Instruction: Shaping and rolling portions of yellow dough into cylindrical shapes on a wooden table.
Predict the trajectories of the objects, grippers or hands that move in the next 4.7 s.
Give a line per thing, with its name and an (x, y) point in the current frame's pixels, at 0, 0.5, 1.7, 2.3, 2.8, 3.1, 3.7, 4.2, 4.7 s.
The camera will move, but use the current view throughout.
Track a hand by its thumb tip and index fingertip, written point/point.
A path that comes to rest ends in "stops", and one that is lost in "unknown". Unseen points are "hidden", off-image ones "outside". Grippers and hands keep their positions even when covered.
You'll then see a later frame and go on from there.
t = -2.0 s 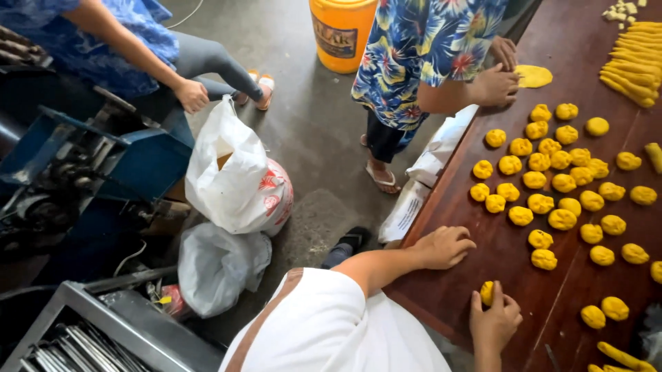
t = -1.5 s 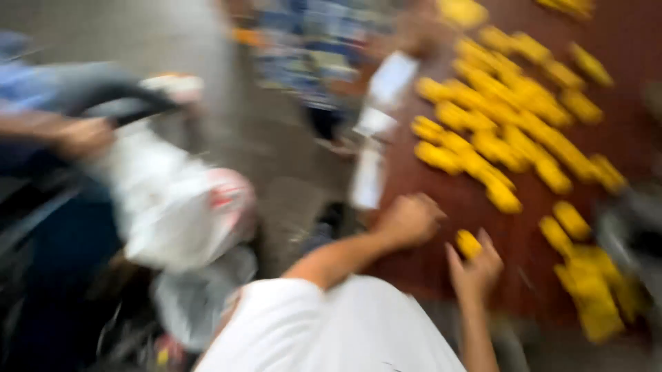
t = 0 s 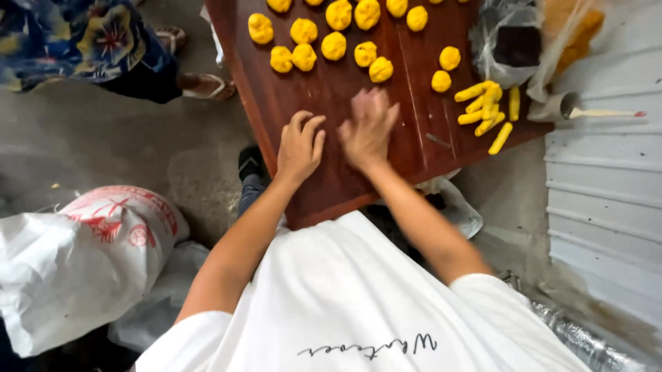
yellow dough piece: (356, 156) (350, 150) (350, 163) (350, 168) (340, 187) (348, 135) (508, 89) (501, 95) (501, 95)
yellow dough piece: (333, 45) (333, 45) (333, 45) (333, 45) (333, 45) (333, 45) (333, 45) (328, 40) (358, 147)
left hand: (319, 134)/(318, 119) (350, 200)/(359, 177) (356, 171)/(355, 163) (363, 187)/(361, 169) (319, 133)/(319, 115) (317, 129)/(317, 111) (311, 134)/(310, 117) (311, 127)/(311, 109) (312, 127)/(315, 110)
right hand: (343, 120)/(358, 96) (370, 200)/(364, 178) (364, 168)/(370, 156) (365, 190)/(372, 170) (338, 195)/(358, 164) (361, 97)/(391, 72) (511, 91)/(538, 87) (327, 56)/(326, 32) (358, 144)/(378, 126)

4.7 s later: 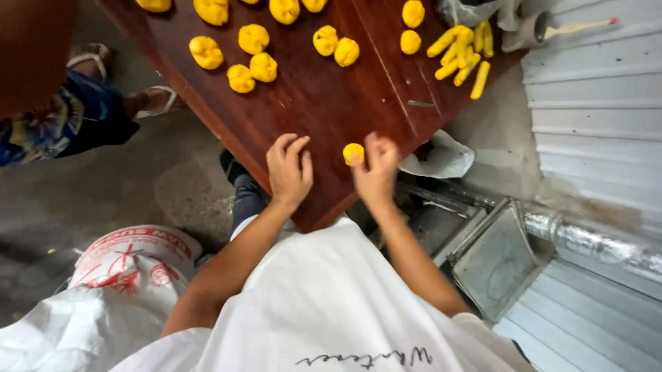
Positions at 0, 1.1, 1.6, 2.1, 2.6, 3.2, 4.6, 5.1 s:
yellow dough piece: (354, 154) (349, 160) (341, 146) (345, 160) (347, 169) (345, 165) (503, 79) (475, 58)
yellow dough piece: (241, 79) (241, 79) (241, 79) (241, 79) (241, 79) (241, 79) (306, 134) (359, 144)
left hand: (305, 154)/(304, 138) (312, 157)/(308, 143) (354, 206)/(359, 183) (348, 213)/(358, 194) (358, 178)/(353, 169) (357, 187)/(354, 166) (328, 146)/(320, 131) (301, 152)/(283, 128)
right hand: (354, 155)/(371, 133) (347, 127)/(365, 100) (371, 200)/(364, 180) (384, 197)/(372, 186) (363, 176)/(370, 164) (364, 178)/(367, 160) (523, 105)/(519, 105) (358, 169)/(373, 148)

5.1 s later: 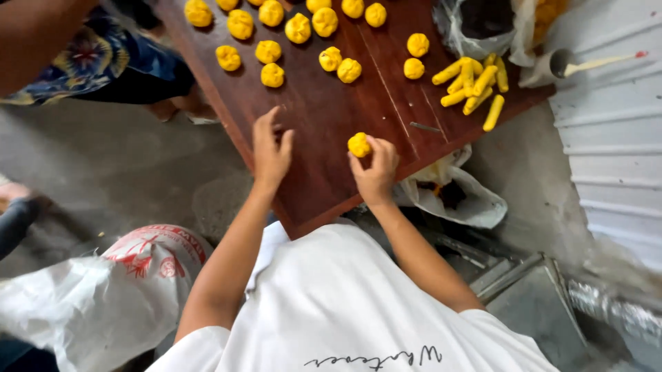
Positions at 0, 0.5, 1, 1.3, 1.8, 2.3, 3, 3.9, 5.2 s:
yellow dough piece: (359, 145) (346, 144) (350, 157) (351, 155) (343, 154) (341, 152) (346, 168) hidden (429, 34)
left hand: (294, 135)/(279, 109) (281, 127)/(281, 110) (276, 125)/(274, 108) (279, 131)/(274, 111) (327, 192)/(337, 169) (333, 197)/(340, 175) (336, 163)/(332, 156) (285, 137)/(279, 115) (292, 138)/(287, 122)
right hand: (346, 157)/(360, 135) (334, 145)/(350, 124) (317, 105)/(335, 78) (322, 97)/(333, 75) (362, 184)/(355, 163) (356, 191)/(347, 176) (345, 172)/(350, 162) (313, 167)/(331, 137) (361, 9)/outside

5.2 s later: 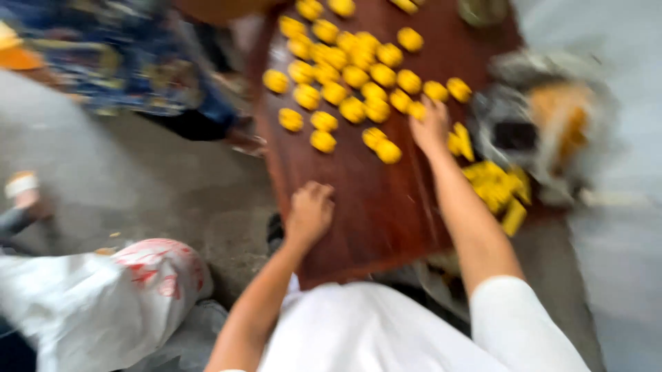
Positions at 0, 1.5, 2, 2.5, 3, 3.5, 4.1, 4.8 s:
yellow dough piece: (417, 110) (360, 214) (362, 219) (372, 237) (368, 228) (368, 240) (376, 238) (367, 242)
left hand: (330, 204)/(330, 190) (326, 199)/(326, 181) (318, 210)/(323, 193) (356, 268)/(366, 248) (346, 275)/(356, 256) (365, 231)/(365, 226) (367, 237)/(367, 227) (347, 202)/(346, 185)
right hand: (413, 115)/(423, 96) (358, 169)/(374, 149) (368, 189)/(381, 172) (374, 270)/(372, 248) (368, 272)/(364, 253) (374, 231)/(376, 221) (373, 239)/(378, 224) (369, 212)/(387, 195)

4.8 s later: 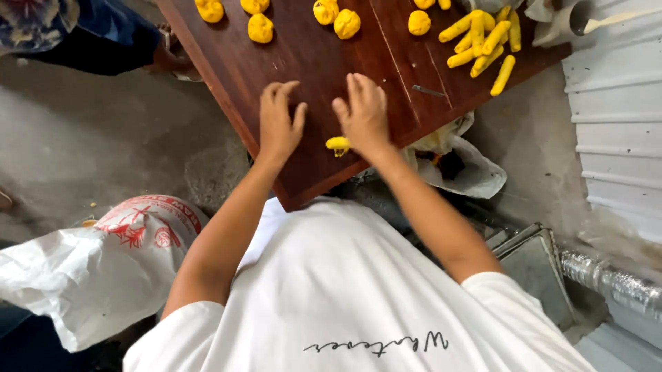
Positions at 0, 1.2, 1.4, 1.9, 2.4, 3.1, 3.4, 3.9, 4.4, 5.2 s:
yellow dough piece: (338, 144) (341, 98) (343, 126) (430, 48) outside outside stops
yellow dough piece: outside outside outside outside outside outside outside (358, 104) (354, 101) (356, 117)
left hand: (302, 105)/(294, 83) (295, 94)/(286, 76) outside (321, 102)/(312, 70) (315, 114)/(316, 80) outside (229, 47)/(218, 29) (302, 118)/(303, 102) (299, 114)/(301, 99) (180, 2)/outside
right hand: (333, 109)/(348, 82) (338, 69)/(365, 32) (339, 141)/(341, 110) (437, 33)/(426, 32) outside outside outside (354, 116)/(358, 90) (354, 110)/(357, 91) (367, 109)/(368, 97)

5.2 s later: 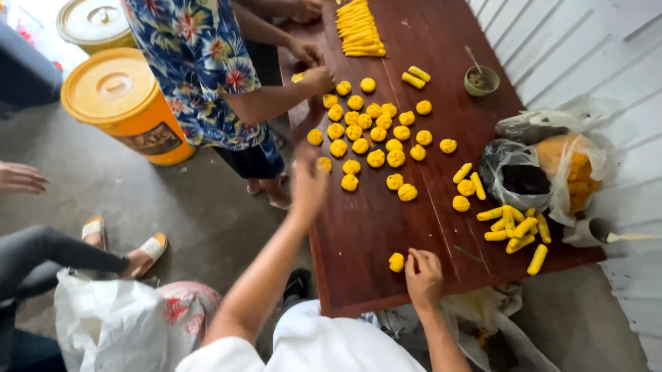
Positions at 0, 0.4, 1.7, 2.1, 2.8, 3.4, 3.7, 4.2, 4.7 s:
yellow dough piece: (396, 262) (389, 264) (398, 253) (388, 247) (407, 263) (396, 259) (393, 259) (381, 257) (380, 263)
left hand: (315, 161)/(310, 150) (353, 255)/(355, 237) (344, 232)/(350, 219) (346, 229)/(353, 216) (343, 229)/(349, 217) stops
right hand: (406, 259)/(409, 250) (383, 271)/(392, 251) (401, 255)/(404, 247) (384, 256)/(401, 241) (406, 265)/(416, 255) (395, 257)/(403, 251) (388, 264)/(394, 250) (385, 223)/(406, 206) (371, 215)/(391, 198)

